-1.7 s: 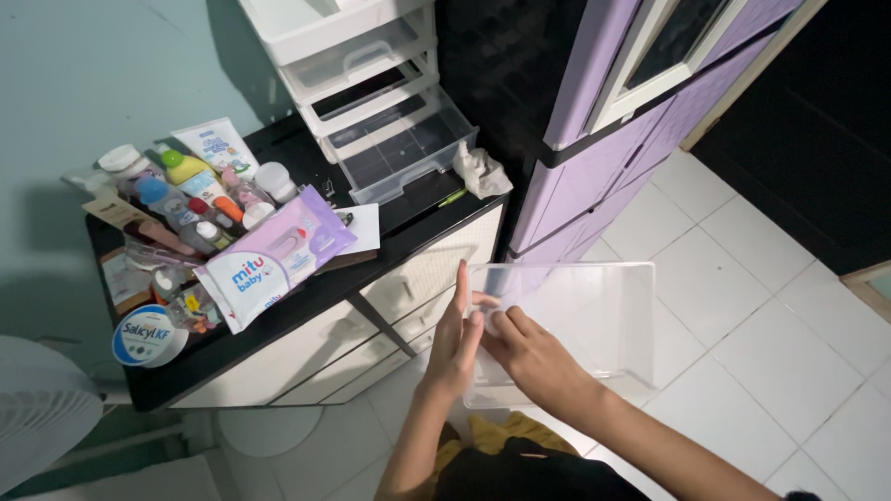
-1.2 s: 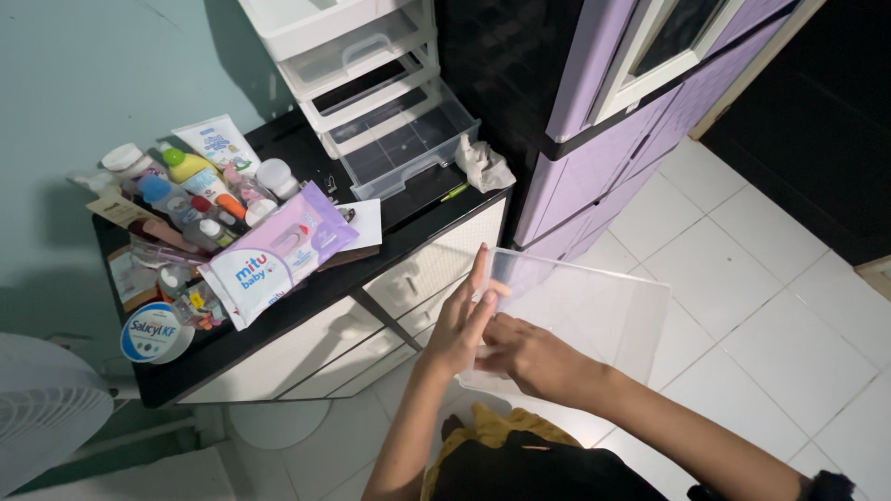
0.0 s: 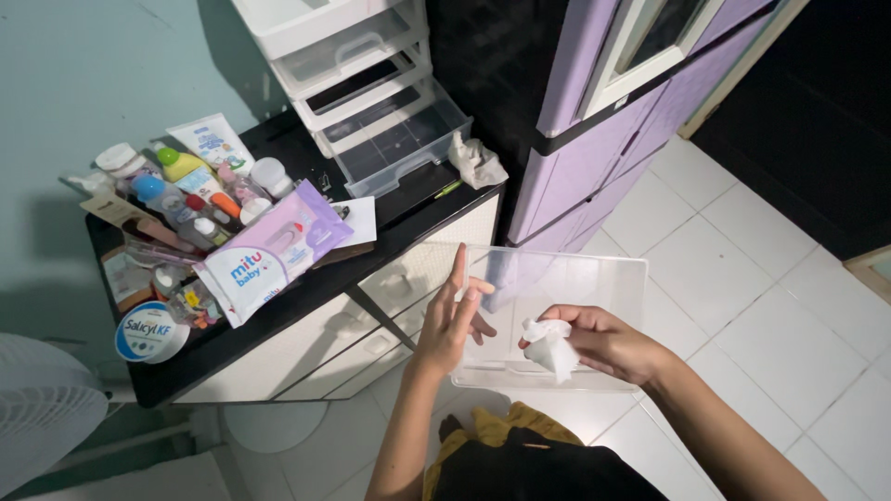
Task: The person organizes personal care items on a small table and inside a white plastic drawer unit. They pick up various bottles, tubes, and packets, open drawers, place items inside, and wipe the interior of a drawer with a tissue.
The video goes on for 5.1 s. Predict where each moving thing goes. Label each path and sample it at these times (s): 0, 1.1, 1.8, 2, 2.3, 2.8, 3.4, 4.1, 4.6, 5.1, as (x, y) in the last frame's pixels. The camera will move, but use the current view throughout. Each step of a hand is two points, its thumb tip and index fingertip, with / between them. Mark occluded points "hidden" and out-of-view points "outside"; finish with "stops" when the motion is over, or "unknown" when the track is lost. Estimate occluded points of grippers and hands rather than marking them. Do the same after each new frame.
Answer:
clear plastic drawer: (548, 320) (547, 319) (552, 318) (552, 311) (534, 313) (516, 308) (507, 301) (509, 293) (528, 248) (498, 261)
white wet wipe: (551, 347) hidden hidden hidden (497, 356) (509, 349) (548, 313) (533, 353) hidden hidden
left hand: (473, 289)/(457, 246) (486, 295)/(468, 244) (477, 290)/(464, 238) (473, 286)/(458, 237) (470, 288)/(453, 242) (450, 287)/(433, 240) (433, 281)/(418, 239) (434, 269)/(423, 236) (385, 289)/(416, 239) (424, 294)/(451, 256)
right hand: (562, 347)/(539, 334) (501, 363)/(469, 357) (495, 355)/(467, 357) (502, 359)/(471, 356) (520, 353)/(489, 350) (543, 346)/(505, 338) (552, 322)/(528, 314) (520, 350)/(505, 341) (510, 325)/(505, 309) (510, 325)/(482, 305)

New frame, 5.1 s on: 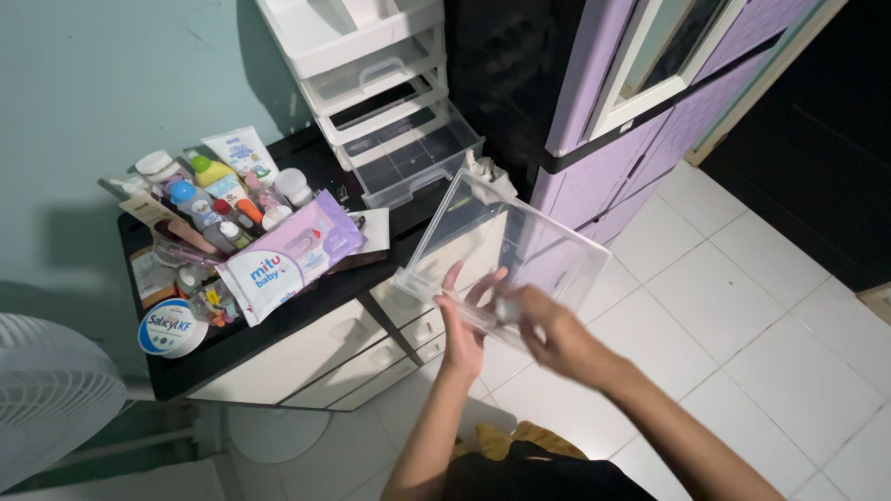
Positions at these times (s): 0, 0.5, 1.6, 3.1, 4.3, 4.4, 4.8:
clear plastic drawer: (504, 264) (532, 284) (491, 242) (522, 255) (500, 248) (496, 244) (491, 240)
left hand: (433, 295)/(459, 261) (440, 295)/(489, 277) (413, 252)/(452, 238) (462, 223)/(476, 225) (453, 224)/(457, 226) (455, 226)/(457, 227) (451, 233)/(454, 233)
right hand: (515, 325)/(488, 304) (481, 319)/(468, 304) (481, 316)/(467, 306) (502, 323)/(481, 327) (548, 305)/(527, 300) (534, 307)/(512, 302) (543, 320)/(506, 301)

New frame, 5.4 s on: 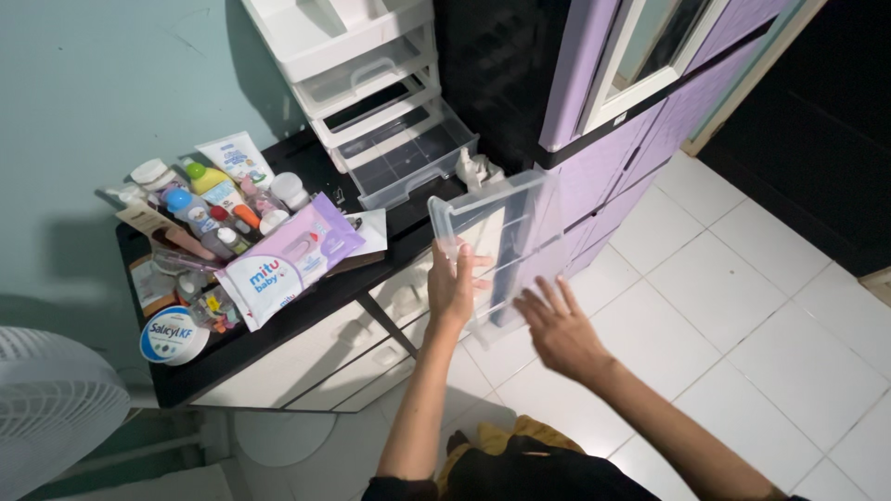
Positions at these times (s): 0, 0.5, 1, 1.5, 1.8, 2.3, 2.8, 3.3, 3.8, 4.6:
clear plastic drawer: (498, 250) (523, 250) (504, 227) (505, 247) (507, 246) (498, 253) (482, 231) (456, 232) (465, 237) (481, 242)
left hand: (465, 244)/(463, 238) (467, 253)/(470, 227) (491, 303)/(479, 264) (474, 301)/(473, 271) (477, 298)/(474, 270) (459, 292)/(463, 270) (424, 296)/(424, 257) (463, 299)/(448, 272) (464, 293)/(455, 273) (459, 286)/(440, 271)
right hand: (536, 328)/(516, 297) (537, 328)/(535, 320) (479, 336)/(474, 300) (522, 314)/(523, 270) (487, 345)/(488, 301) (546, 301)/(527, 277) (532, 305)/(510, 289) (482, 343)/(462, 316) (483, 348)/(466, 313) (526, 308)/(508, 289)

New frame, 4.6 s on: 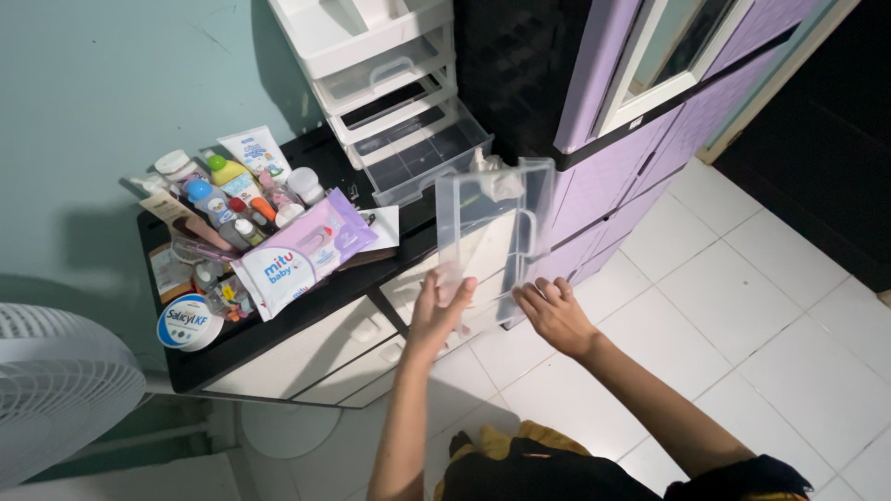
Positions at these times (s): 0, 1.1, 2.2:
clear plastic drawer: (493, 241) (489, 254) (494, 262)
left hand: (470, 283)/(451, 268) (473, 324)/(457, 283) (469, 316)/(455, 278)
right hand: (536, 309)/(518, 289) (479, 385)/(474, 323) (514, 342)/(509, 302)

